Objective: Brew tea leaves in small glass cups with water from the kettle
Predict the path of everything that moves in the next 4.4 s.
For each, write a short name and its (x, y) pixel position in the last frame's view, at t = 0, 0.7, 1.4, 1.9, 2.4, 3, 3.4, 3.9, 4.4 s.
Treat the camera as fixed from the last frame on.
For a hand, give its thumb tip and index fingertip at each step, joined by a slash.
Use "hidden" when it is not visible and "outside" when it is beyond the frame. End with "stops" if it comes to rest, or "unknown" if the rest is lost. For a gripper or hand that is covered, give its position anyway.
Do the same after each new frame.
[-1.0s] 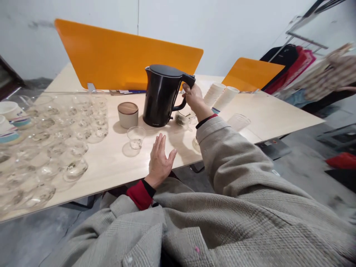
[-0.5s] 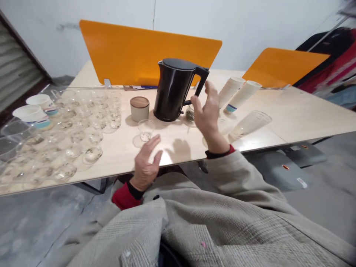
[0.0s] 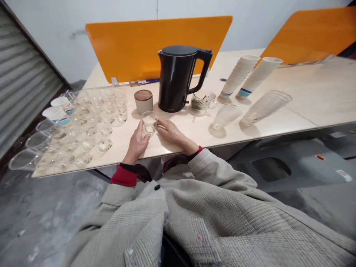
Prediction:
left hand: (149, 133)/(141, 119) (144, 135)/(138, 124) (145, 137)/(142, 128) stops

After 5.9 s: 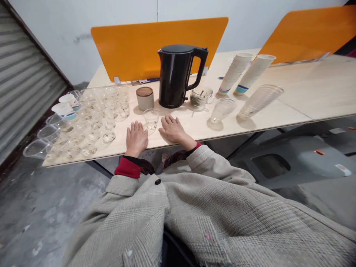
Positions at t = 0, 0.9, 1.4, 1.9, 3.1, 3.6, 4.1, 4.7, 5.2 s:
long gold spoon: (201, 93) (201, 93) (201, 93) (201, 93) (199, 95) (203, 92) (207, 89) (178, 93) (155, 116)
right hand: (160, 129)/(162, 119) (161, 130)/(163, 120) (161, 130)/(163, 119) (161, 129)/(163, 120) (203, 92)/(205, 86) unknown

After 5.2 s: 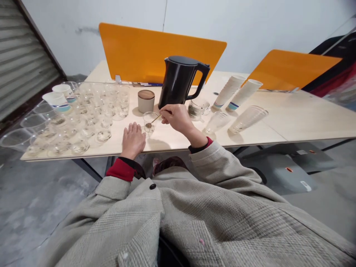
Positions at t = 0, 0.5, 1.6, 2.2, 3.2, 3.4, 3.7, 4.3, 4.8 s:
long gold spoon: (155, 119) (156, 119) (200, 104) stops
right hand: (163, 113)/(159, 117) (163, 112)/(159, 117) (204, 99)/(199, 103) (174, 120)/(178, 110) (154, 134)/(160, 124) (154, 135)/(160, 124) unknown

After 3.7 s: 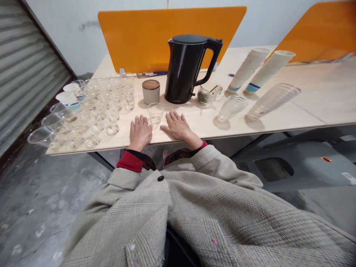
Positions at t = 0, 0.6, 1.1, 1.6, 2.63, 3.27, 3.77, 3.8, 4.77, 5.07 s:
clear plastic cup: (156, 113) (156, 113) (156, 113) (156, 113) (149, 112) (129, 115) (128, 118) (128, 117) (128, 110) (128, 110)

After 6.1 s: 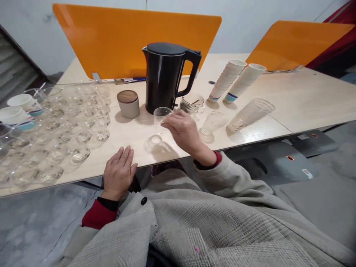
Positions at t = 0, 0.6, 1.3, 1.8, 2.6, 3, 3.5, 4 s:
clear plastic cup: (162, 120) (139, 127) (139, 123) stops
beige ceramic tea canister: (129, 106) (129, 106) (128, 108) (127, 97) (144, 151) (141, 150) (140, 149) (142, 147)
round wooden lid: (127, 96) (127, 96) (126, 97) (126, 85) (145, 140) (142, 142) (141, 142) (155, 126)
left hand: (135, 162)/(135, 148) (136, 163)/(135, 150) (136, 163)/(135, 150) (136, 163)/(136, 150) (137, 163)/(134, 150) (148, 161)/(131, 137) (147, 155)/(133, 137) (150, 156)/(133, 137)
right hand: (162, 122)/(160, 128) (136, 131)/(135, 133) (121, 106)/(125, 88) (121, 96)/(123, 76) (139, 154)/(140, 127) (130, 158)/(138, 127) (129, 149)/(139, 126) (147, 134)/(155, 111)

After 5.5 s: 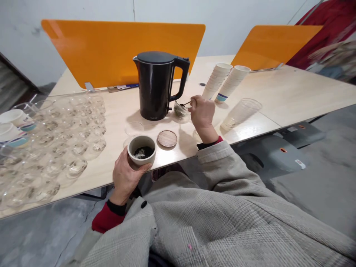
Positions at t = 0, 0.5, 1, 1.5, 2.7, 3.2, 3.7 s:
long gold spoon: (187, 103) (171, 125) (147, 150) (151, 140) (142, 125) (185, 101) (188, 106)
right hand: (193, 100)/(188, 102) (195, 123)/(189, 122) (153, 144)/(149, 150) (165, 129)/(163, 134) (155, 123)/(149, 127) (204, 101)/(196, 102) (194, 102)/(189, 105)

